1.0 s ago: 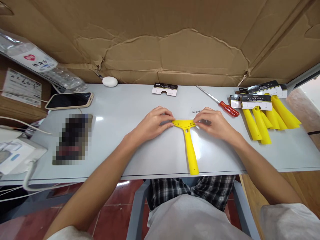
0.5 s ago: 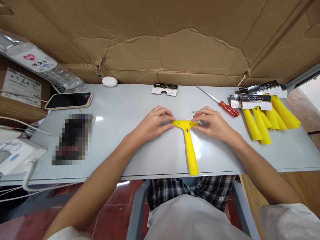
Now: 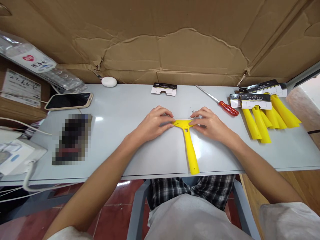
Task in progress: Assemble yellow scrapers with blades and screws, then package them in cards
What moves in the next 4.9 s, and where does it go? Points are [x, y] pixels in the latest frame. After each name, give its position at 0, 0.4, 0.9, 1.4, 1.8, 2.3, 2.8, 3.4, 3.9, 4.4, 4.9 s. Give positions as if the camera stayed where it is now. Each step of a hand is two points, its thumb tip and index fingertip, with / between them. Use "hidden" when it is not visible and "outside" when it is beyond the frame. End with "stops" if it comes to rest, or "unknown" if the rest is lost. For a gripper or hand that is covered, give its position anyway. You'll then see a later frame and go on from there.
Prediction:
left hand: [173, 124]/[176, 123] [174, 124]/[177, 124] [174, 123]/[177, 125] [174, 123]/[178, 125] [174, 123]/[178, 124] [170, 121]/[174, 118] [166, 138]/[163, 125] [170, 137]/[172, 123] stops
right hand: [193, 125]/[188, 127] [193, 124]/[188, 125] [193, 123]/[188, 124] [193, 123]/[188, 124] [194, 123]/[189, 124] [196, 122]/[190, 121] [199, 140]/[201, 120] [199, 140]/[202, 121] [199, 140]/[201, 120] [198, 138]/[199, 120] [197, 137]/[197, 120]

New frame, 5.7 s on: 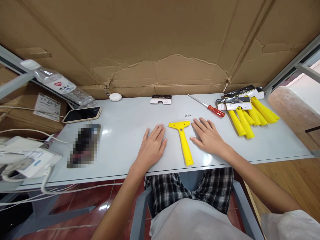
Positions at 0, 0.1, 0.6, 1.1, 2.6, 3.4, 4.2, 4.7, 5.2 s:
right hand: [191, 138]/[191, 124] [191, 138]/[191, 124] [190, 127]/[186, 118] [188, 126]/[185, 121] [191, 116]/[189, 118] [191, 116]/[189, 118] [174, 124]/[173, 127] [176, 122]/[172, 126] [181, 123]/[172, 128]

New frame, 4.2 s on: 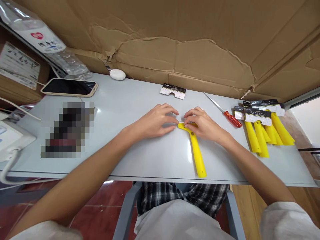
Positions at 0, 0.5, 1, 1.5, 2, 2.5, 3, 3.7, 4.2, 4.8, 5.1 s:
left hand: [175, 126]/[178, 126] [174, 126]/[177, 126] [174, 126]/[178, 126] [174, 126]/[178, 127] [174, 127]/[178, 127] [174, 126]/[177, 127] [174, 126]/[177, 127] [174, 127]/[178, 127] [174, 126]/[178, 123] [173, 125]/[177, 121] [175, 125]/[178, 119]
right hand: [186, 125]/[184, 127] [190, 123]/[184, 127] [194, 125]/[183, 128] [194, 124]/[183, 128] [194, 125]/[183, 128] [194, 125]/[183, 128] [194, 125]/[182, 129] [194, 125]/[183, 128] [214, 118]/[206, 118] [207, 122]/[201, 121] [205, 122]/[200, 122]

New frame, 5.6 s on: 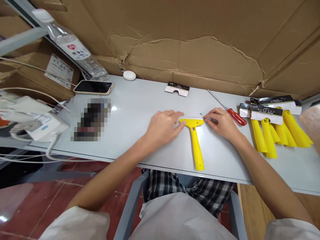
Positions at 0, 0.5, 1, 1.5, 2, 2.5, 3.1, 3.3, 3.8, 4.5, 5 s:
yellow scraper: [195, 141] [193, 140] [183, 139] [183, 135] [184, 133] [183, 131] [183, 125] [181, 129] [181, 132] stops
left hand: [183, 122]/[183, 116] [200, 139]/[195, 139] [187, 139]/[187, 141] [184, 139]/[185, 132] [187, 135]/[188, 125] [182, 135]/[188, 124] [197, 128]/[195, 123] [195, 131]/[193, 126] [194, 134]/[194, 129] [194, 131]/[190, 127] [195, 131]/[191, 125]
right hand: [207, 120]/[203, 119] [206, 119]/[203, 120] [208, 119]/[204, 120] [208, 119]/[204, 120] [207, 119]/[204, 120] [209, 117]/[205, 119] [208, 116]/[206, 116] [206, 118]/[204, 118] [203, 120]/[202, 121] [219, 109]/[219, 110] [227, 112]/[230, 107]

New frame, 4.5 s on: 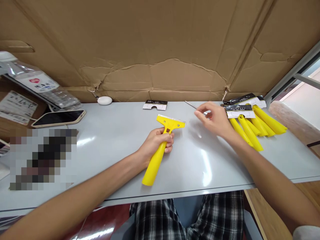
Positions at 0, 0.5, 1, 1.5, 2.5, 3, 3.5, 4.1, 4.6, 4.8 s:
red-handled screwdriver: [206, 113] [207, 114] [208, 115] [222, 100] [216, 106] [215, 107] stops
small metal screw: [178, 124] [177, 125] [176, 125] [172, 121] stops
left hand: [174, 140]/[170, 137] [174, 140]/[169, 135] [174, 140]/[169, 135] [170, 136]/[166, 131] stops
right hand: [195, 114]/[196, 115] [207, 117]/[208, 112] [212, 116]/[208, 110] [235, 88]/[247, 87] [228, 93]/[240, 93] [228, 101]/[244, 90] [225, 96]/[239, 93] [223, 99]/[238, 90] [226, 105]/[236, 89] [223, 113]/[238, 83]

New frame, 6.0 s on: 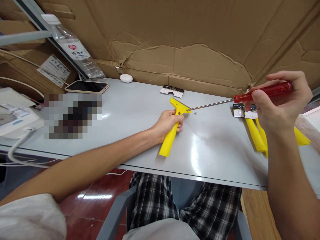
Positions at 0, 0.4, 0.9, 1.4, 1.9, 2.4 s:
right hand: [251, 95]/[267, 79] [254, 88]/[265, 86] [248, 95]/[267, 86] [234, 110]/[265, 83] [251, 102]/[272, 82] [247, 96]/[268, 84]

